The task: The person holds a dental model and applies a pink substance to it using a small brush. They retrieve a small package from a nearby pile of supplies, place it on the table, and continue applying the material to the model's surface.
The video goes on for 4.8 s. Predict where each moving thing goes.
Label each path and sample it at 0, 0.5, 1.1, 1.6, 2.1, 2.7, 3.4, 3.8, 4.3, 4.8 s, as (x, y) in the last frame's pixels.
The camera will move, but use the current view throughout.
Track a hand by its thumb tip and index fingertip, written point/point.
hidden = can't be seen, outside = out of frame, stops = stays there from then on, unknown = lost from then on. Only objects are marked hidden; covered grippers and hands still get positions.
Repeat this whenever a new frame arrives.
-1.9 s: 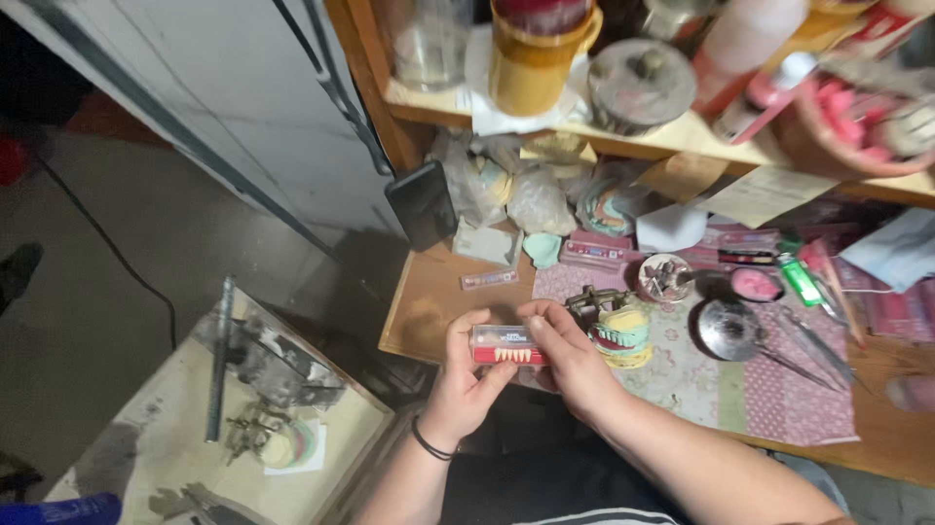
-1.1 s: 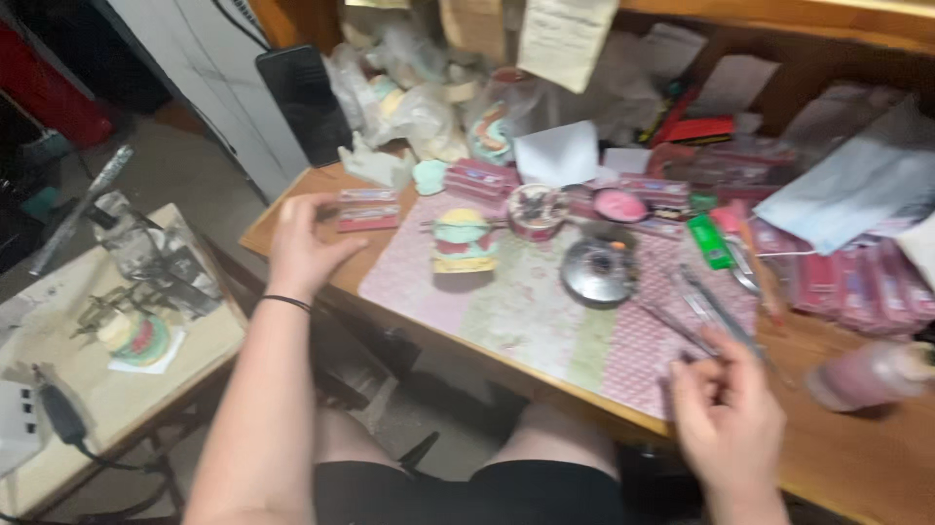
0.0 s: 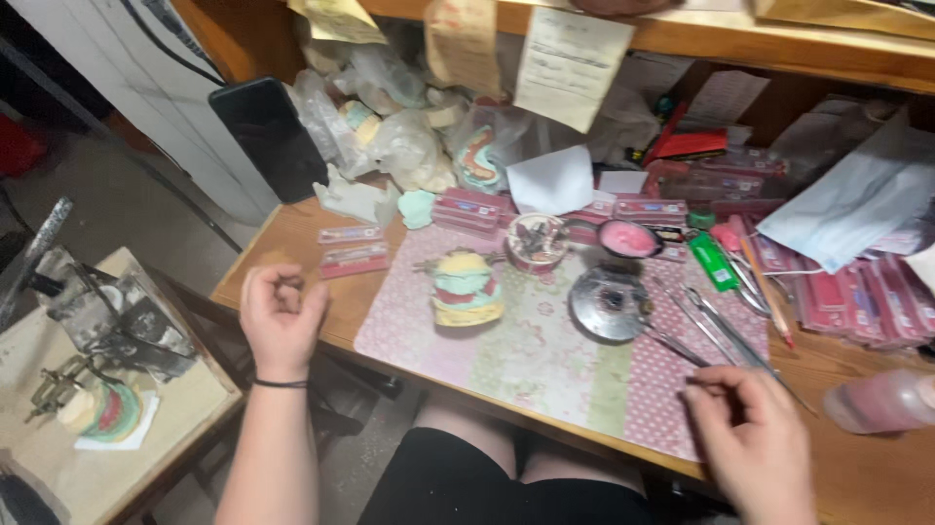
yellow and green dental model on articulator: (465, 289) (465, 289) (461, 291) (462, 293) (462, 294) (465, 302) (519, 311) stops
slim metal wax spatula: (678, 349) (669, 344) (669, 347) (655, 327) (678, 302) (687, 303) (687, 295) stops
round metal alcohol burner: (608, 305) (608, 305) (608, 305) (604, 294) (595, 265) stops
left hand: (320, 285)/(296, 277) (409, 362)/(394, 280) (427, 304)/(418, 243) (425, 302)/(423, 242) (450, 349)/(461, 234) (447, 322)/(467, 252) (517, 332)/(503, 256) (514, 329)/(499, 254) (519, 334)/(504, 260) (518, 343)/(504, 264)
right hand: (691, 394)/(696, 381) (697, 370)/(690, 364) (713, 369)/(689, 356) (612, 335)/(673, 316) (675, 308)/(671, 290) (687, 290)/(664, 277) (695, 286)/(673, 281) (701, 283)/(675, 280) (704, 286)/(673, 281) (707, 287)/(672, 281)

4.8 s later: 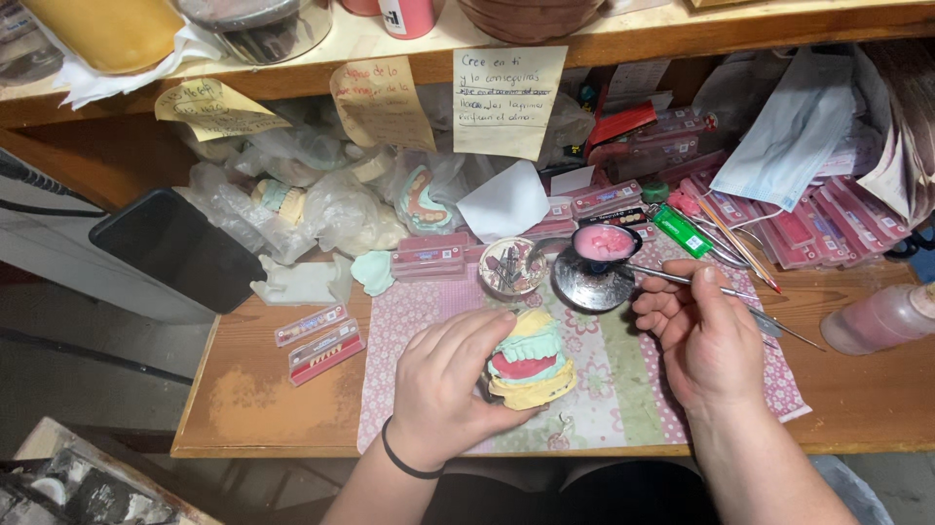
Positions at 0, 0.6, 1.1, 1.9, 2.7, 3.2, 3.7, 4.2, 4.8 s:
slim metal wax spatula: (687, 281) (685, 281) (685, 281) (686, 282) (709, 287) (693, 283) stops
left hand: (548, 398)/(508, 320) (557, 416)/(521, 330) (538, 405)/(521, 324) (541, 420)/(518, 322) stops
right hand: (704, 268)/(666, 270) (703, 267)/(668, 270) (705, 270)/(670, 269) (703, 270)/(671, 271) (723, 276)/(688, 274) (715, 270)/(680, 270) (706, 273)/(674, 271) stops

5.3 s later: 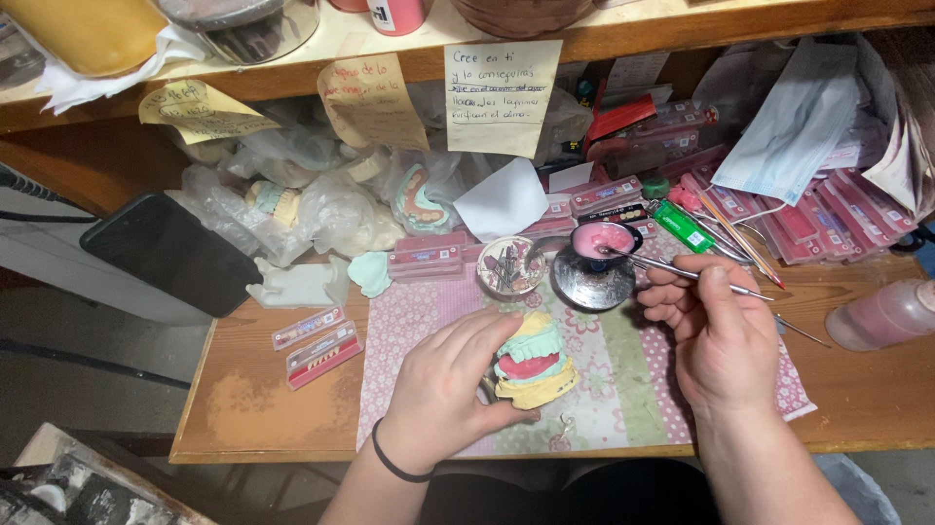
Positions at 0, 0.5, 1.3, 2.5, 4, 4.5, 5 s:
slim metal wax spatula: (692, 276) (682, 273) (674, 309) (645, 349) (693, 273) (686, 273) (695, 290)
right hand: (713, 267)/(680, 264) (707, 265)/(671, 262) (699, 295)/(674, 302) (653, 343)/(633, 346) (711, 264)/(684, 261) (703, 267)/(675, 260) (704, 283)/(685, 276)

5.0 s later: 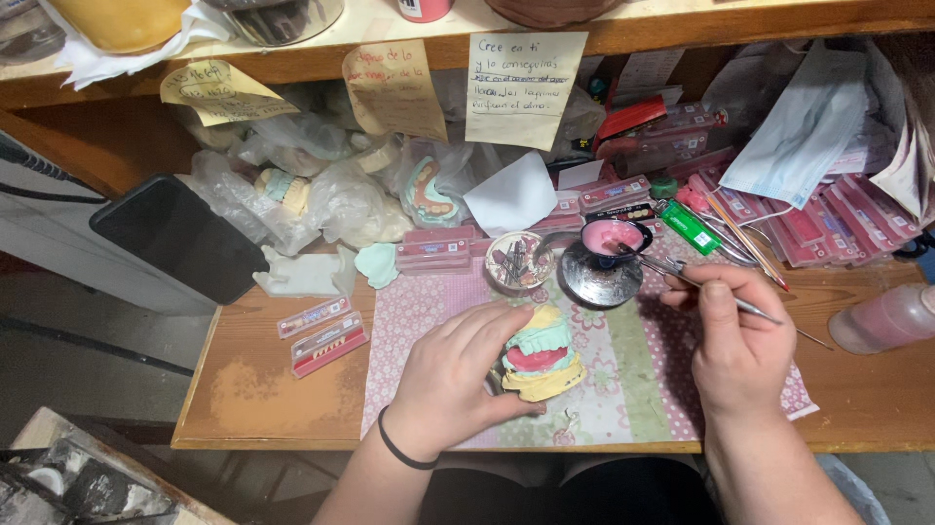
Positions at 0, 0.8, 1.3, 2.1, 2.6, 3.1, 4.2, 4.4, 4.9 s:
slim metal wax spatula: (701, 287) (692, 271) (685, 273) (626, 365) (631, 366) (652, 342) (607, 360) (618, 357) (655, 332)
right hand: (711, 280)/(692, 273) (715, 266)/(682, 259) (714, 263)/(678, 265) (643, 360)/(618, 360) (647, 363)/(622, 365) (672, 333)/(650, 336) (623, 357)/(597, 356) (640, 350)/(615, 350) (674, 320)/(656, 325)

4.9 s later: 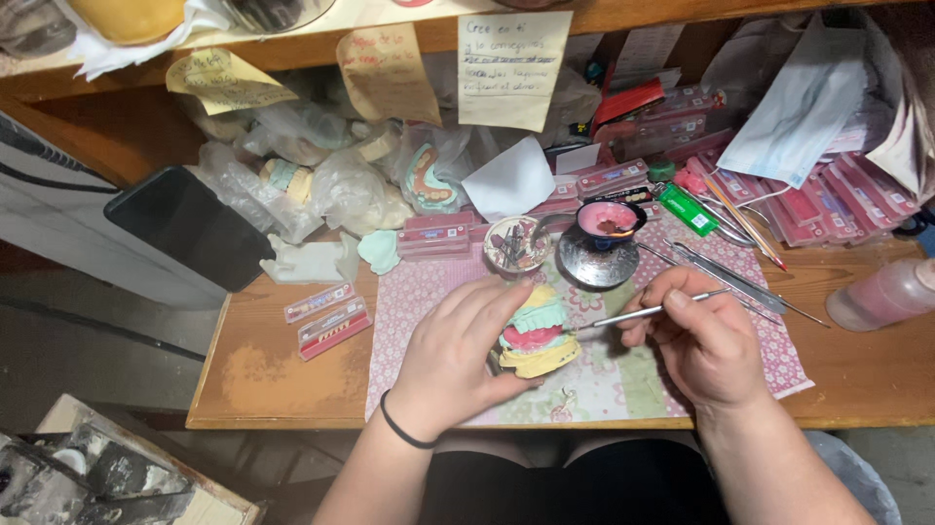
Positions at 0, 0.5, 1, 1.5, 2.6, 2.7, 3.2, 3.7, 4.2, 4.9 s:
yellow and green dental model on articulator: (536, 332) (533, 340) (535, 363) (527, 367) (519, 363) stops
slim metal wax spatula: (650, 311) (699, 247) (705, 264) (658, 373) (707, 251) (694, 288) (645, 352) (650, 326) (713, 231) (640, 327)
left hand: (546, 379)/(526, 285) (539, 374)/(521, 293) (532, 401)/(525, 319) (527, 407)/(511, 323) (513, 400)/(500, 319) (513, 401)/(500, 320) (513, 404)/(505, 321) (508, 405)/(509, 320) (509, 399)/(501, 313) (504, 401)/(510, 315)
right hand: (669, 298)/(651, 304) (723, 234)/(686, 233) (733, 257)/(694, 254) (676, 368)/(646, 369) (738, 238)/(702, 243) (725, 272)/(692, 280) (663, 342)/(638, 345) (659, 318)/(644, 317) (733, 208)/(704, 221) (653, 311)/(632, 318)

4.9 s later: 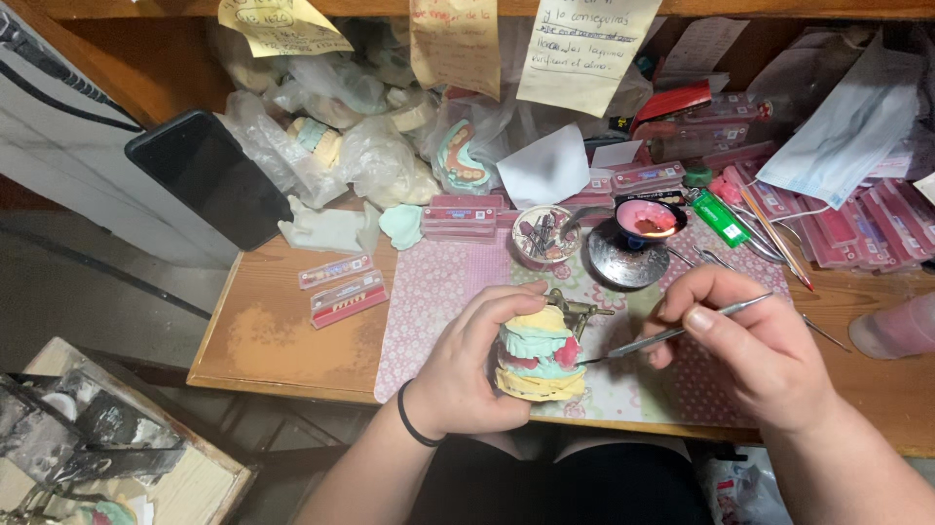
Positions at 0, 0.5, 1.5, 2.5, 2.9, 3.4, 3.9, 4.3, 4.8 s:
slim metal wax spatula: (675, 332) (683, 329) (711, 290) (707, 338) (706, 331) (718, 328) (715, 327) (718, 327) (651, 353)
round metal alcohol burner: (627, 258) (627, 258) (626, 270) (625, 289) stops
left hand: (522, 393)/(541, 306) (524, 393)/(541, 306) (522, 379)/(535, 301) (545, 406)/(515, 288) (543, 413)/(515, 288) (537, 403)/(510, 288) (519, 341)/(526, 287) (522, 326)/(552, 295) (515, 331)/(551, 294)
right hand: (691, 318)/(666, 323) (697, 321)/(677, 322) (753, 241)/(739, 267) (749, 303)/(725, 323) (766, 301)/(742, 317) (779, 301)/(743, 316) (774, 300)/(739, 312) (781, 303)/(748, 315) (614, 382)/(629, 356)

